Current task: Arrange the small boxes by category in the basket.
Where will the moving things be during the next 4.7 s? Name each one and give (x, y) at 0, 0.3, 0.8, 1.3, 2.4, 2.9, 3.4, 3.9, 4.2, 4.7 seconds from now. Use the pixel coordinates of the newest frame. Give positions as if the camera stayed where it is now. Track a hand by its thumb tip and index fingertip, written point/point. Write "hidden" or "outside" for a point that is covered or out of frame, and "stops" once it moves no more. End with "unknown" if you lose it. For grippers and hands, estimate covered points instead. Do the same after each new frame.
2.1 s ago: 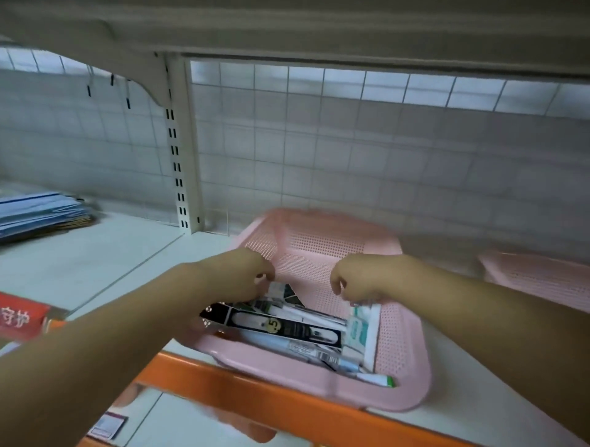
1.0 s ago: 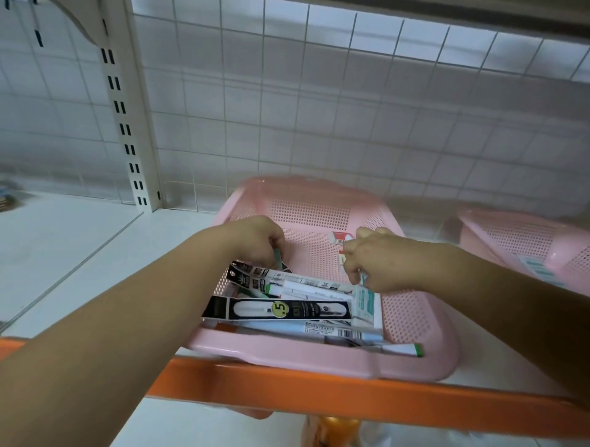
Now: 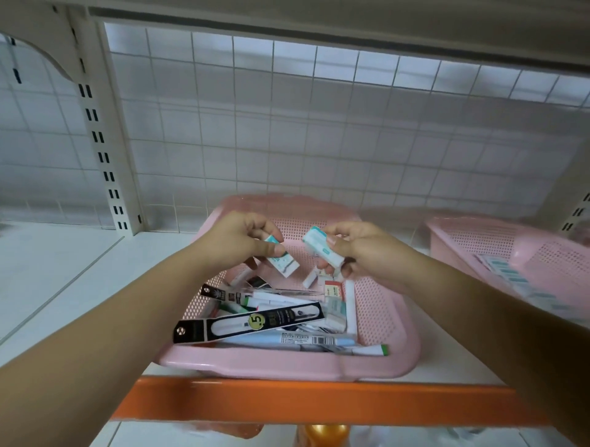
small white and teal box: (281, 256) (302, 232) (397, 226) (508, 224) (510, 241) (507, 249) (512, 242) (515, 244) (508, 265) (504, 273)
small white and teal box: (323, 246) (350, 228) (458, 211) (578, 245) (540, 280) stops
left hand: (281, 253)/(279, 243) (301, 229)/(299, 219) (395, 220)/(394, 211) (493, 220)/(507, 213) (501, 240)/(505, 233) (498, 245)/(502, 241) (512, 231)/(484, 210) (506, 272)/(499, 268) (513, 292)/(511, 284) (512, 295)/(512, 285)
right hand: (323, 240)/(311, 239) (348, 228)/(340, 216) (448, 224)/(446, 211) (561, 251)/(548, 220) (525, 278)/(520, 270) (526, 278)/(514, 272) (520, 252)/(522, 243) (522, 255)/(503, 226) (511, 257)/(516, 253) (508, 271)/(516, 269)

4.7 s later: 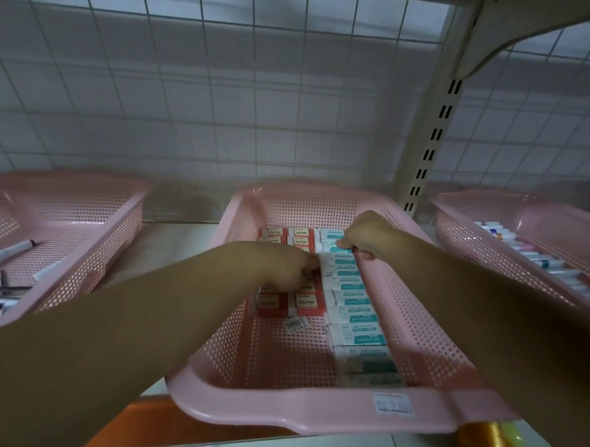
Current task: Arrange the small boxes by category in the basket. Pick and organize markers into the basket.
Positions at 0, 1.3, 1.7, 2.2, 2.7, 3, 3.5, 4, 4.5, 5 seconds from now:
white marker with pink end: (48, 270) (48, 270) (48, 270) outside outside outside outside outside outside outside
white marker with black end: (15, 250) (15, 250) (15, 250) (15, 250) (15, 250) (19, 269) outside outside outside outside
left hand: (306, 274)/(325, 261) outside/(3, 194) outside outside/(1, 207) outside outside outside outside outside outside
right hand: (336, 244)/(347, 242) (93, 185)/(95, 181) (41, 259)/(38, 250) outside outside outside outside outside outside/(19, 292) outside

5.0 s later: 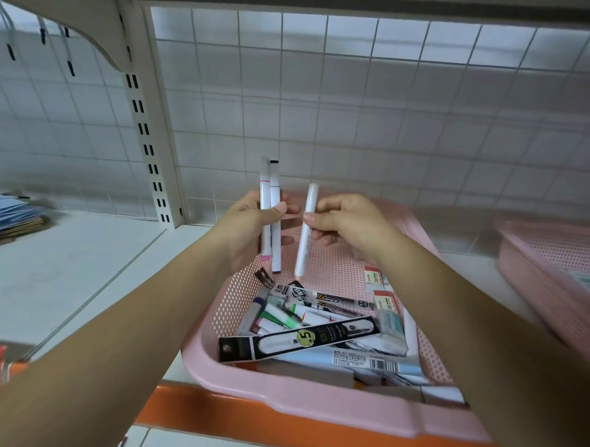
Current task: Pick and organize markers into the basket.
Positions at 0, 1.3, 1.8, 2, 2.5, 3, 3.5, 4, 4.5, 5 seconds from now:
white marker with pink end: (265, 209) (269, 215) (266, 213) (281, 222) (273, 220) (303, 197) outside outside outside outside
white marker with black end: (276, 217) (276, 222) (275, 221) (288, 229) (281, 227) (319, 210) outside outside outside outside
white marker with orange end: (306, 230) (285, 217) (284, 217) (297, 226) (290, 222) (330, 199) outside outside outside outside
white marker with green end: hidden (327, 282) (310, 229) (307, 231) (300, 226) (340, 206) outside outside outside outside
left hand: (286, 205)/(292, 196) (289, 208)/(294, 205) (289, 207)/(296, 198) (306, 221)/(318, 206) (304, 227)/(308, 207) (342, 207)/(349, 190) outside outside outside outside
right hand: (302, 222)/(304, 220) (301, 280)/(305, 277) (313, 196)/(315, 198) (307, 199)/(307, 194) (332, 201)/(316, 181) (453, 215)/(430, 185) outside unknown

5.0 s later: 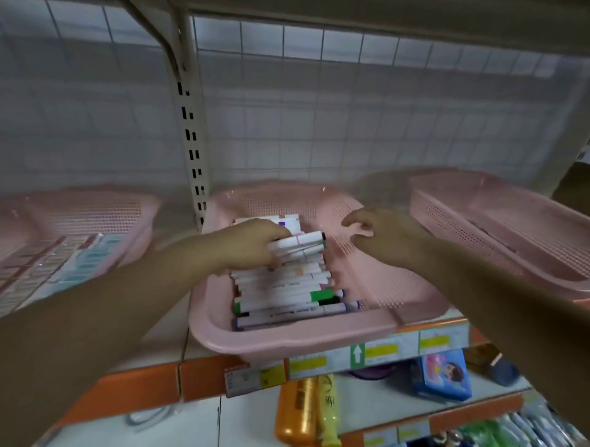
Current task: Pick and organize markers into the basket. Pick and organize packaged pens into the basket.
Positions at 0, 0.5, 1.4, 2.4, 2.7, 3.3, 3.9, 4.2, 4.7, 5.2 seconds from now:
left hand: (282, 263)/(283, 251) (286, 258)/(289, 241) (276, 272)/(276, 270) unknown
right hand: (351, 231)/(338, 218) (333, 233)/(315, 230) (332, 236)/(315, 232) outside outside outside outside outside outside outside

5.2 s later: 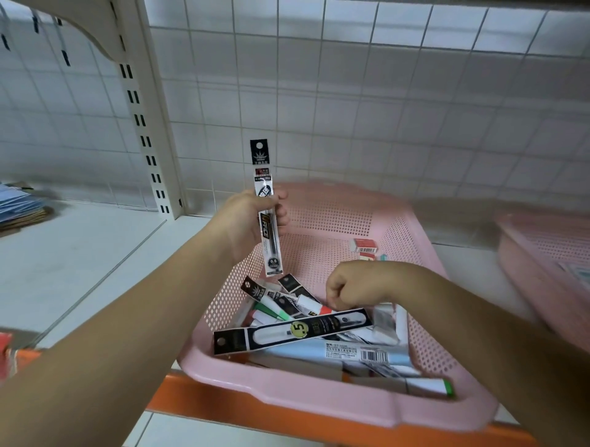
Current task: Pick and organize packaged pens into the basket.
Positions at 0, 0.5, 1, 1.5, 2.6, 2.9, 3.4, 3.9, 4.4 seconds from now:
white pen packet with black top: (266, 208) (265, 207) (285, 213) (259, 202) (292, 220) (299, 223) (255, 198) (251, 199) (280, 214)
white pen packet with black top: (293, 312) (329, 208) (303, 216) (272, 198) (305, 219) (308, 224) (264, 196) (262, 195) (291, 213)
black pen packet with yellow dot: (304, 295) (304, 295) (304, 295) (313, 299) (322, 225) (324, 227) (275, 192) (271, 194) (300, 213)
black pen packet with yellow dot: hidden hidden hidden hidden (313, 324) (313, 324) (316, 324) (319, 261) (345, 230)
left hand: (276, 201)/(288, 198) (276, 200)/(287, 198) (308, 214)/(318, 208) (276, 200)/(282, 188) (312, 216)/(321, 209) (322, 223)/(323, 217) (276, 186)/(268, 188) (271, 192)/(269, 194) (301, 207)/(300, 205)
right hand: (334, 304)/(329, 310) (328, 229)/(339, 236) (305, 237)/(309, 247) (326, 302)/(328, 300) (322, 224)/(325, 218) (323, 220)/(327, 220) (303, 328)/(322, 324) (304, 248)/(314, 254) (336, 209)/(353, 216)

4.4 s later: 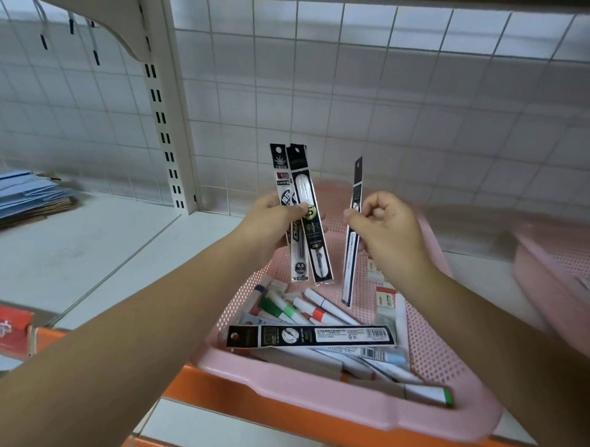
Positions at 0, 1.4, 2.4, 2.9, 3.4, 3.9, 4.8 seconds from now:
white pen packet with black top: (289, 213) (274, 204) (301, 218) (301, 231) (279, 222) (256, 204) (312, 211)
white pen packet with black top: (300, 212) (285, 204) (312, 210) (314, 212) (290, 210) (266, 203) (323, 208)
black pen packet with yellow dot: (309, 213) (292, 208) (321, 220) (322, 219) (297, 216) (275, 204) (326, 211)
black pen packet with yellow dot: (352, 231) (303, 207) (331, 219) (330, 218) (304, 216) (280, 202) hidden
black pen packet with yellow dot: (312, 335) (308, 336) (340, 218) (336, 217) (306, 216) (285, 197) (333, 210)
light blue pen packet: (330, 352) (330, 352) (330, 352) (330, 352) (324, 326) (351, 242) (348, 214)
left hand: (310, 207)/(309, 205) (300, 211)/(296, 192) (331, 227)/(331, 208) (338, 229)/(337, 212) (308, 231)/(299, 208) (293, 211)/(285, 202) (348, 230)/(344, 214)
right hand: (344, 210)/(361, 218) (305, 342)/(309, 322) (339, 223)/(342, 224) (332, 220)/(336, 224) (312, 345)/(318, 320) (346, 247)/(340, 251) (347, 223)/(353, 219)

